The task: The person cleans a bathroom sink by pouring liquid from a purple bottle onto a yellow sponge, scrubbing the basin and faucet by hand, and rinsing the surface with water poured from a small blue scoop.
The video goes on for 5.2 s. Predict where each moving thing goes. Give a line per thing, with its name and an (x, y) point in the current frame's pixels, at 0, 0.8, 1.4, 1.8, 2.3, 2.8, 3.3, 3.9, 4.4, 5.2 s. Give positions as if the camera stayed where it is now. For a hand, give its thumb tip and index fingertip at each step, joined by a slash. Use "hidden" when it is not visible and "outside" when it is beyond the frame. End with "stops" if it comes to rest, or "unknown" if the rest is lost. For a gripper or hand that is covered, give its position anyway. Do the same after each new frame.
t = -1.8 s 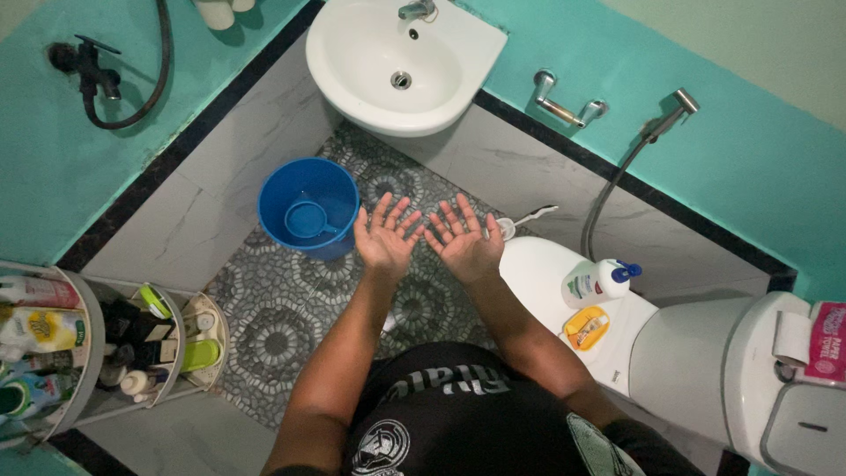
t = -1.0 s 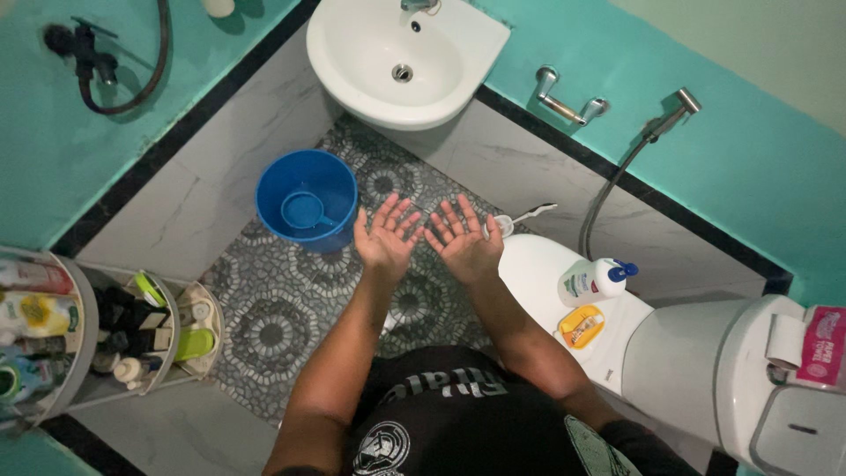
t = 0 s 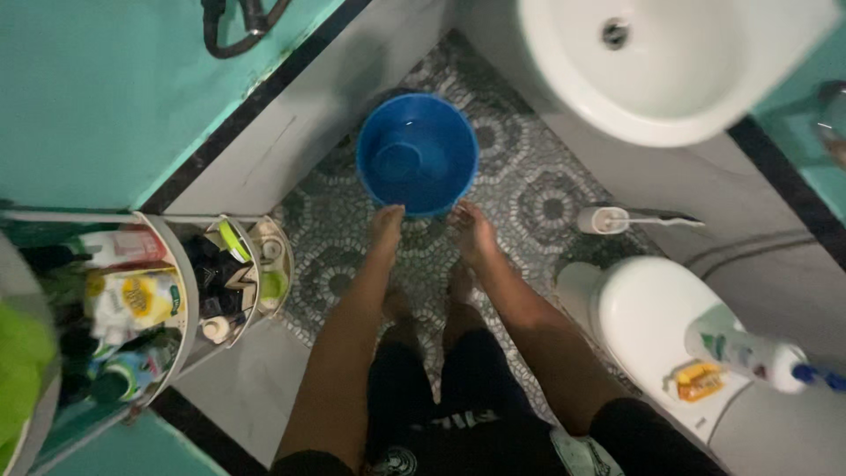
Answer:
blue plastic bucket: (418, 155) (417, 155) (373, 184) (371, 186) (389, 207) stops
small blue scoop: (399, 163) (399, 163) (354, 192) (371, 188) (359, 167) outside outside outside outside outside
left hand: (402, 205)/(399, 203) (374, 193)/(363, 190) (332, 231)/(325, 226) (327, 243)/(322, 237) (369, 237)/(371, 233) (574, 49)/(570, 53) outside outside outside (708, 99)/(707, 106)
right hand: (470, 204)/(459, 201) (437, 176)/(448, 159) (379, 208)/(376, 198) (385, 212)/(386, 211) (397, 204)/(396, 210) outside outside outside outside (845, 157)/outside

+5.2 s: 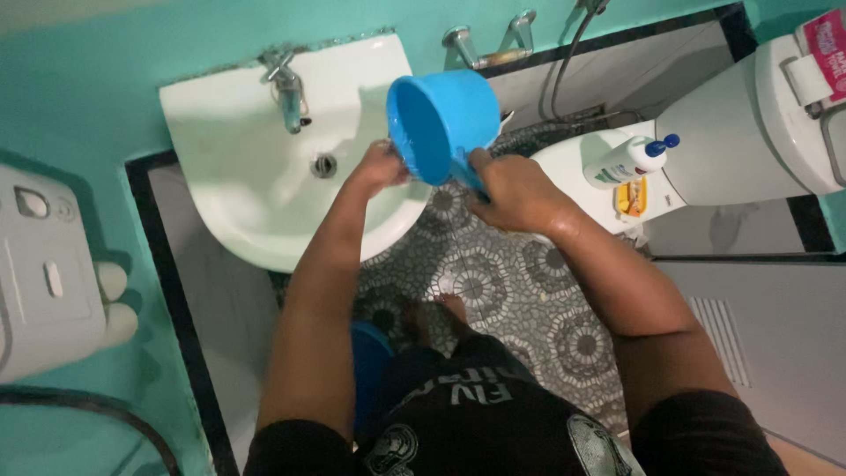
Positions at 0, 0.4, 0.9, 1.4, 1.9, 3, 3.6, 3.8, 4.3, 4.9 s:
small blue scoop: (443, 124) (431, 158) (340, 77) (467, 144) (536, 198) (584, 188) (589, 191) (589, 191) hidden hidden
left hand: (406, 156)/(411, 154) (349, 226)/(351, 229) (277, 124)/(279, 118) (375, 191)/(381, 171) (519, 233)/(515, 239) (588, 225)/(582, 223) (640, 295)/(635, 296) (666, 334)/(665, 322) (754, 431)/(753, 429) (763, 475)/outside
right hand: (479, 200)/(482, 163) (473, 227)/(468, 197) (376, 145)/(380, 146) (457, 226)/(457, 217) (522, 247)/(520, 240) (592, 242)/(609, 224) (669, 302)/(666, 308) (686, 354)/(684, 361) (745, 448)/(739, 449) outside

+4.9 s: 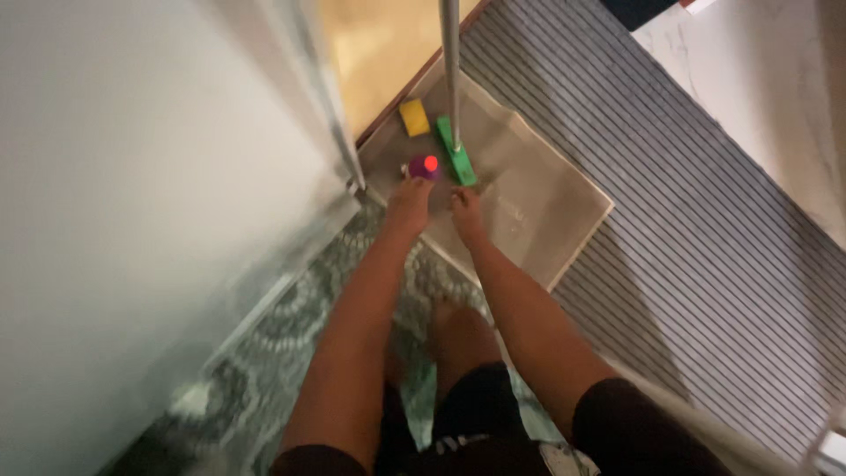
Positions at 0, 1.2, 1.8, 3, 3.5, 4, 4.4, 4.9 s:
purple bottle: (422, 168) (425, 167) (419, 158) (409, 183) (421, 202) (537, 305) outside outside
yellow sponge: (414, 118) (414, 118) (414, 118) (414, 118) (430, 171) (574, 197) outside outside
left hand: (423, 200)/(431, 184) (418, 146)/(413, 145) (401, 148)/(394, 137) (421, 194)/(404, 167) (436, 214)/(423, 182) (589, 385)/(559, 243) outside outside
right hand: (451, 190)/(449, 182) (408, 186)/(416, 146) (413, 174)/(424, 141) (413, 151)/(409, 132) (445, 177)/(446, 176) (552, 357)/(569, 234) outside outside

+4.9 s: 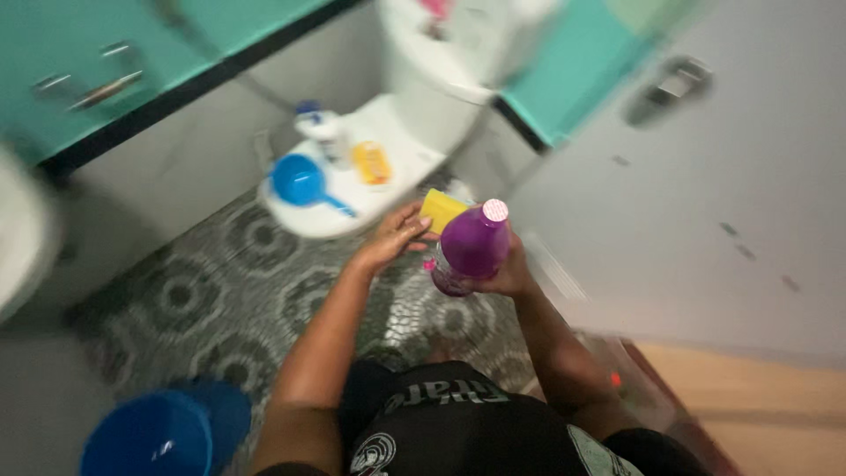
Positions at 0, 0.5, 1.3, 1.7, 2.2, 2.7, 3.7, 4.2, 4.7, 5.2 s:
purple bottle: (471, 247) (151, 209) outside outside outside outside (91, 31) stops
yellow sponge: (443, 212) (77, 245) outside outside outside outside (36, 164) (25, 405) outside (132, 360)
left hand: (430, 224)/(429, 203) (64, 259)/(62, 254) outside outside outside outside (2, 177)/(19, 172) outside/(5, 431) outside (102, 375)/(110, 372)
right hand: (462, 280)/(476, 210) (154, 245)/(127, 177) outside outside outside outside (113, 68)/(139, 47) (7, 355)/(8, 354) (136, 449)/(149, 442) (162, 321)/(167, 322)

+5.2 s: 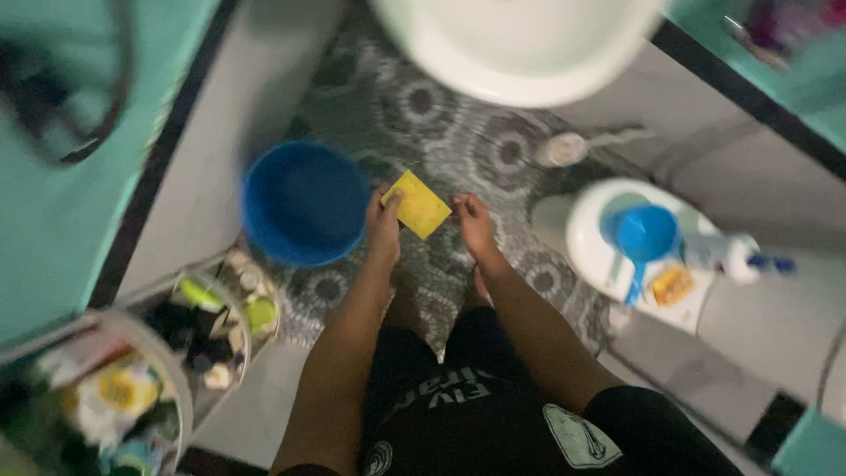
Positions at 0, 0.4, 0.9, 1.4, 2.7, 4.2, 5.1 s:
small blue scoop: (645, 233) (645, 233) (649, 213) outside hidden hidden hidden
yellow sponge: (416, 204) (553, 242) (563, 240) (540, 39) outside outside (422, 32)
left hand: (398, 194)/(396, 189) (544, 227)/(538, 226) (563, 224)/(553, 218) (545, 6)/outside outside outside outside
right hand: (456, 198)/(453, 199) (610, 257)/(657, 250) (619, 254)/(626, 253) (667, 103)/(701, 75) (410, 107)/(416, 70) (409, 14)/outside (424, 60)/(424, 25)

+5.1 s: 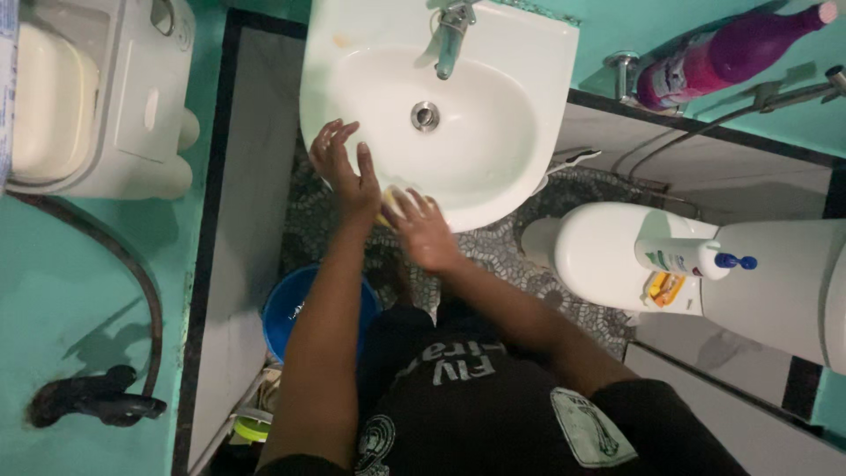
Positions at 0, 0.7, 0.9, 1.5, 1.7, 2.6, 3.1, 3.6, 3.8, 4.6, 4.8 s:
yellow sponge: (391, 204) (551, 112) (532, 137) (535, 120) (548, 55) (546, 66) (547, 45) (545, 28) (493, 32) (562, 105) (544, 145)
left hand: (362, 145)/(354, 127) (491, 150)/(493, 135) (523, 139)/(523, 121) (530, 104)/(530, 83) (531, 103)/(533, 80) (503, 94)/(503, 76) (494, 93)/(495, 78) (502, 88)/(506, 69) (508, 79)/(513, 62) (526, 104)/(532, 90) (543, 108)/(549, 94)
right hand: (400, 224)/(391, 197) (547, 137)/(551, 103) (529, 156)/(530, 127) (539, 134)/(533, 97) (539, 78)/(539, 36) (539, 89)/(544, 60) (543, 68)/(544, 50) (519, 52)/(531, 31) (478, 81)/(487, 43) (547, 117)/(556, 108) (540, 153)/(532, 149)

